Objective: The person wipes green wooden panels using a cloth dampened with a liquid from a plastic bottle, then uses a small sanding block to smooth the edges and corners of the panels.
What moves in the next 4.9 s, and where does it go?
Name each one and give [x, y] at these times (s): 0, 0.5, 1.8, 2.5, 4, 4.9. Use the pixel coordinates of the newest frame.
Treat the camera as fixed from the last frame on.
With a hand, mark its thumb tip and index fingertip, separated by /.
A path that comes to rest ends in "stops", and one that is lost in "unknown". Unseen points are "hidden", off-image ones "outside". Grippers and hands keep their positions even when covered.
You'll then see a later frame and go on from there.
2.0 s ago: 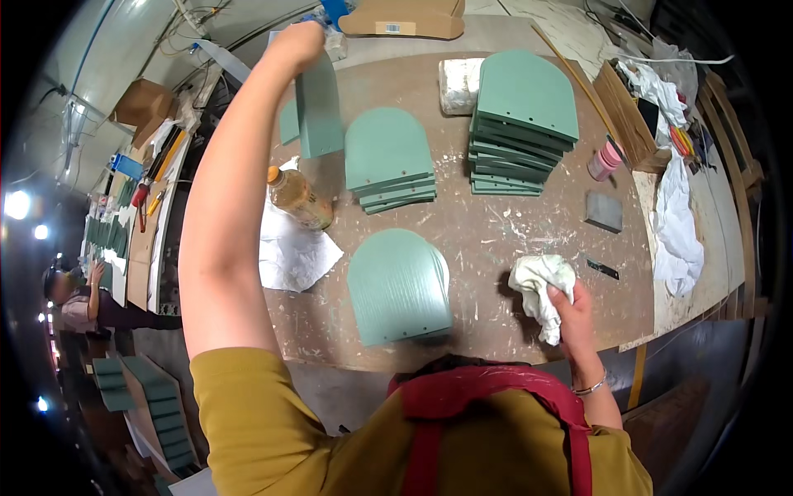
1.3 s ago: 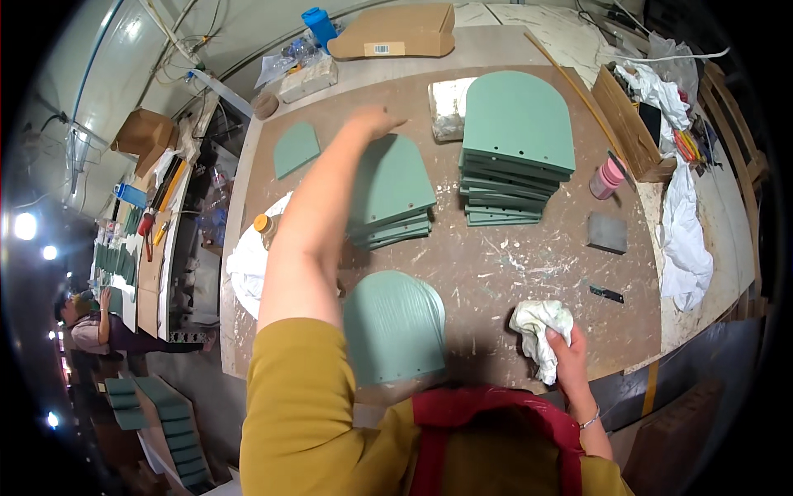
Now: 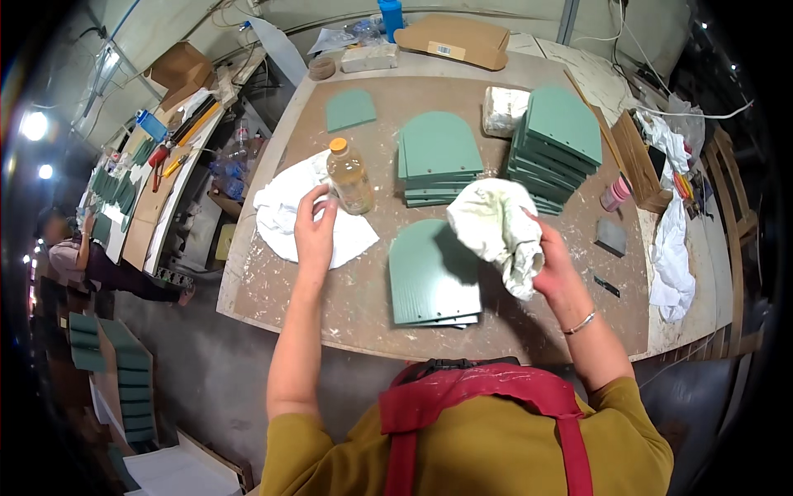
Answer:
stained white wiping cloth: [498, 229] [489, 156] [466, 146] [329, 127] [416, 232] [483, 248]
plastic bottle with orange cap: [349, 177] [349, 177] [349, 177] [346, 180] [358, 208] [359, 161]
left hand: [332, 205]/[324, 189] [400, 186]/[400, 185] [399, 187]/[400, 178] [359, 188]/[333, 170] [335, 229]/[367, 191] [369, 177]/[343, 153]
right hand: [524, 212]/[498, 207] [499, 149]/[495, 138] [473, 140]/[467, 135] [351, 152]/[339, 132] [424, 220]/[410, 219] [503, 237]/[479, 233]

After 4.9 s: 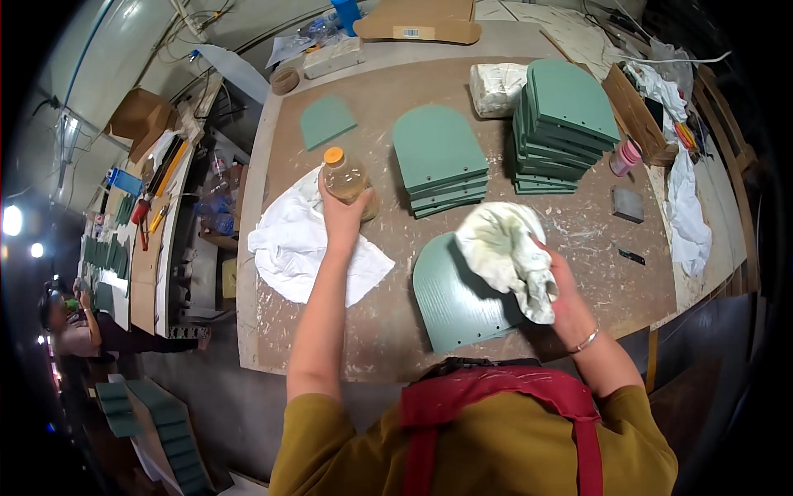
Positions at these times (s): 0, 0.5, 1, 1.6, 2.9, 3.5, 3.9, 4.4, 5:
stained white wiping cloth: [508, 252] [542, 262] [409, 330] [445, 240] [452, 249] [512, 240] [513, 228] [494, 252] [494, 257]
green arched wooden panel: [461, 295] [461, 295] [454, 283] [447, 292] [453, 304] [498, 299] [497, 284] [475, 306] [473, 311]
left hand: [364, 194]/[328, 174] [420, 331]/[398, 307] [446, 338]/[425, 318] [448, 314]/[426, 287] [441, 314]/[429, 289] [464, 325]/[454, 292] [475, 311]/[466, 292] [450, 335]/[437, 316] [447, 342]/[438, 319]
right hand: [528, 237]/[500, 236] [562, 247]/[540, 244] [436, 314]/[417, 313] [490, 256]/[464, 238] [484, 269]/[461, 251] [529, 253]/[515, 227] [530, 249]/[511, 224] [498, 255]/[484, 243] [501, 261]/[487, 254]

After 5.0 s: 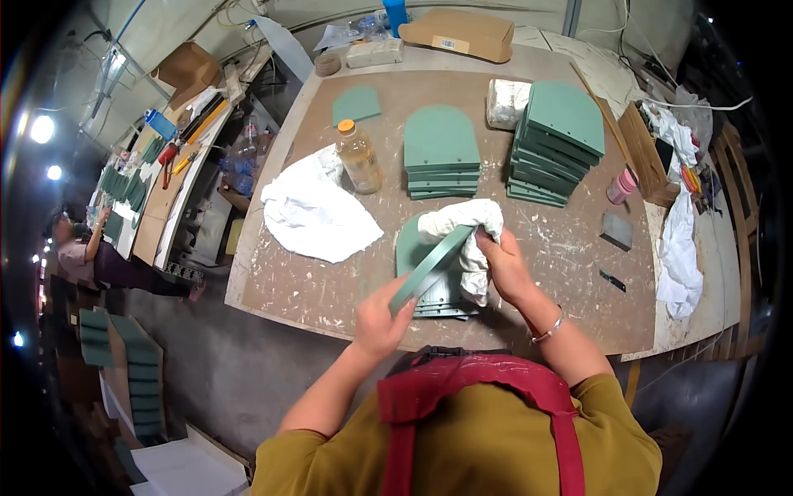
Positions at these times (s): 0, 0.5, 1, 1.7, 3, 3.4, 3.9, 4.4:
stained white wiping cloth: [468, 236] [401, 243] [475, 239] [431, 214] [446, 223] [444, 229] [405, 259] [469, 229]
green arched wooden panel: [434, 265] [443, 257] [453, 247] [418, 269] [421, 258] [425, 270] stops
left hand: [411, 303]/[408, 279] [421, 264]/[414, 239] [437, 260]/[436, 240] [428, 273]/[428, 252] [423, 274]/[412, 248] [429, 282]/[422, 260] [418, 286]/[411, 262] [399, 310]/[395, 283]
right hand: [474, 241]/[463, 231] [430, 263]/[403, 246] [482, 233]/[470, 234] [465, 244]/[442, 218] [465, 242]/[461, 221] [461, 245]/[458, 227] [429, 274]/[418, 258] [476, 232]/[465, 213]

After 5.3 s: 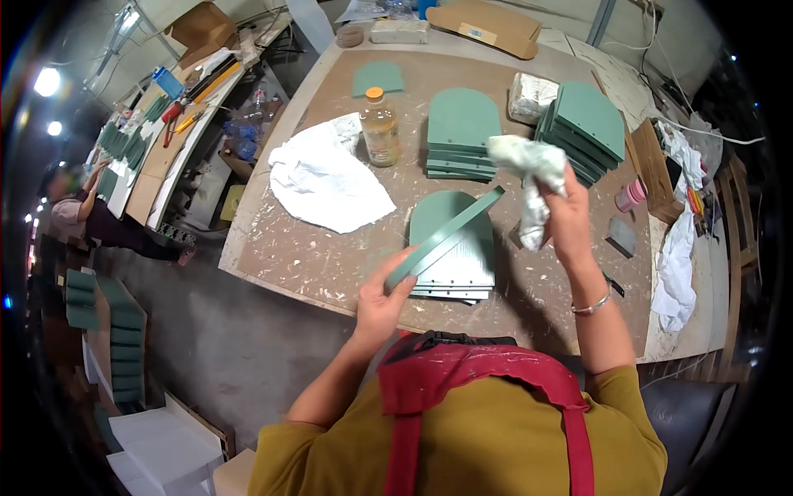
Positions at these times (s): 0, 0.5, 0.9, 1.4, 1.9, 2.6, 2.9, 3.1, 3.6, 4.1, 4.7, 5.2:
stained white wiping cloth: [533, 177] [453, 195] [507, 181] [468, 218] [440, 257] [513, 214] [457, 215] [498, 214] [483, 221] [508, 241] [551, 223] [592, 289]
green arched wooden panel: [445, 237] [430, 255] [451, 234] [446, 264] [506, 208] [469, 229] [464, 229] [461, 229] [471, 227] [481, 225] [480, 221] [573, 260]
left hand: [411, 279]/[408, 253] [422, 276]/[416, 255] [422, 280]/[417, 257] [431, 283]/[435, 254] [440, 281]/[442, 261] [457, 244]/[458, 225] [460, 240]/[461, 221] [465, 238]/[466, 221] [469, 239]/[477, 224] [461, 230]/[461, 215] [463, 234]/[472, 213] [561, 259]/[569, 249]
right hand: [540, 185]/[527, 163] [476, 226]/[456, 201] [513, 182]/[502, 174] [493, 233]/[472, 214] [478, 264]/[456, 250] [521, 219]/[513, 196] [477, 233]/[467, 207] [510, 226]/[499, 199] [505, 240]/[493, 207] [512, 240]/[505, 231] [560, 231]/[552, 204] [588, 288]/[591, 272]

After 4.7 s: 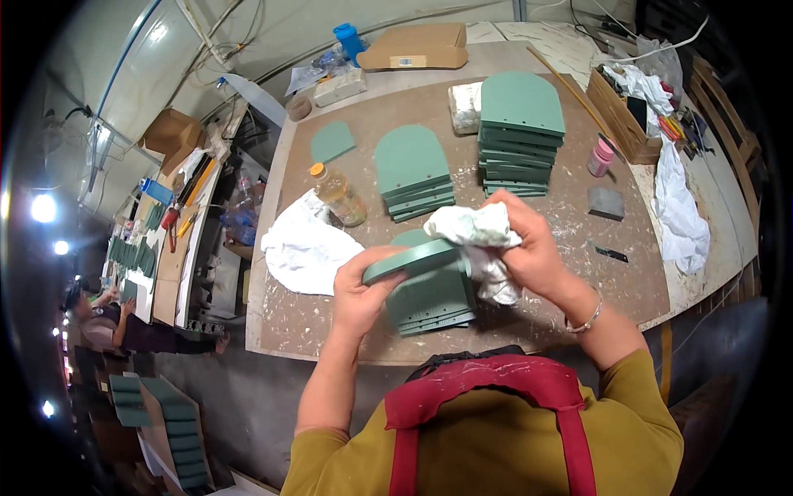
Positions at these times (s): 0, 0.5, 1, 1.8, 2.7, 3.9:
stained white wiping cloth: [478, 239] [575, 271] [562, 267] [563, 276] [496, 240] [513, 264]
green arched wooden panel: [415, 262] [536, 255] [517, 259] [518, 249] [479, 293] [341, 173]
left hand: [404, 277]/[404, 258] [526, 258]/[531, 245] [518, 265]/[527, 254] [500, 224]/[500, 217] [473, 173]/[488, 205] [327, 93]/[345, 118]
right hand: [493, 241]/[471, 223] [571, 272]/[569, 255] [558, 272]/[562, 259] [558, 272]/[555, 257] [499, 262]/[499, 243] [512, 251]/[502, 238]

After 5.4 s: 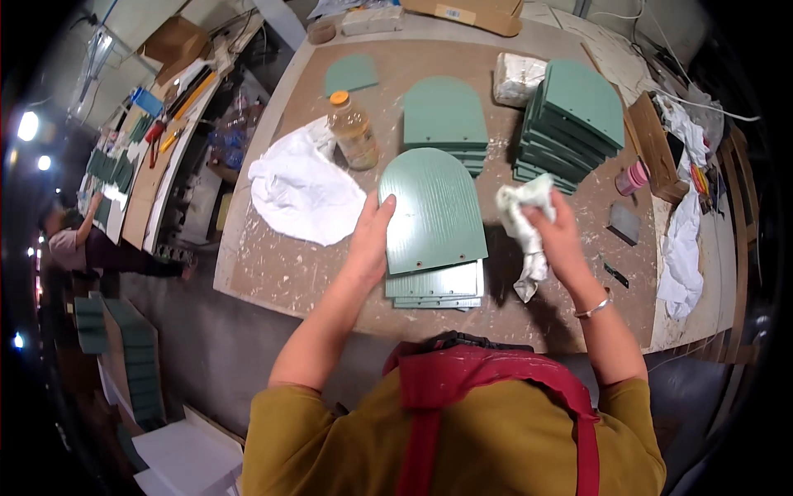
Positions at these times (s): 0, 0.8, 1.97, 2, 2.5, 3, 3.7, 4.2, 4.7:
stained white wiping cloth: [525, 226] [445, 205] [490, 232] [497, 228] [460, 227] [438, 241] [427, 228] [496, 228] [427, 275]
plastic bottle with orange cap: [353, 131] [353, 131] [353, 131] [353, 131] [359, 133] [362, 189] [370, 182] [338, 140] [341, 141]
green arched wooden panel: [431, 212] [394, 207] stops
left hand: [389, 195]/[402, 187] [411, 149]/[426, 147] [339, 151]/[320, 130] [341, 146]/[314, 122] [368, 155]/[351, 119] [349, 206]/[372, 165] [354, 197]/[364, 159] [353, 154]/[329, 126] [406, 195]/[407, 186]
right hand: [524, 207]/[523, 194] [488, 186]/[480, 172] [509, 232]/[510, 218] [516, 235]/[518, 222] [488, 194]/[486, 178] [450, 222]/[451, 197] [462, 193]/[446, 182] [524, 195]/[520, 181] [418, 240]/[411, 231]

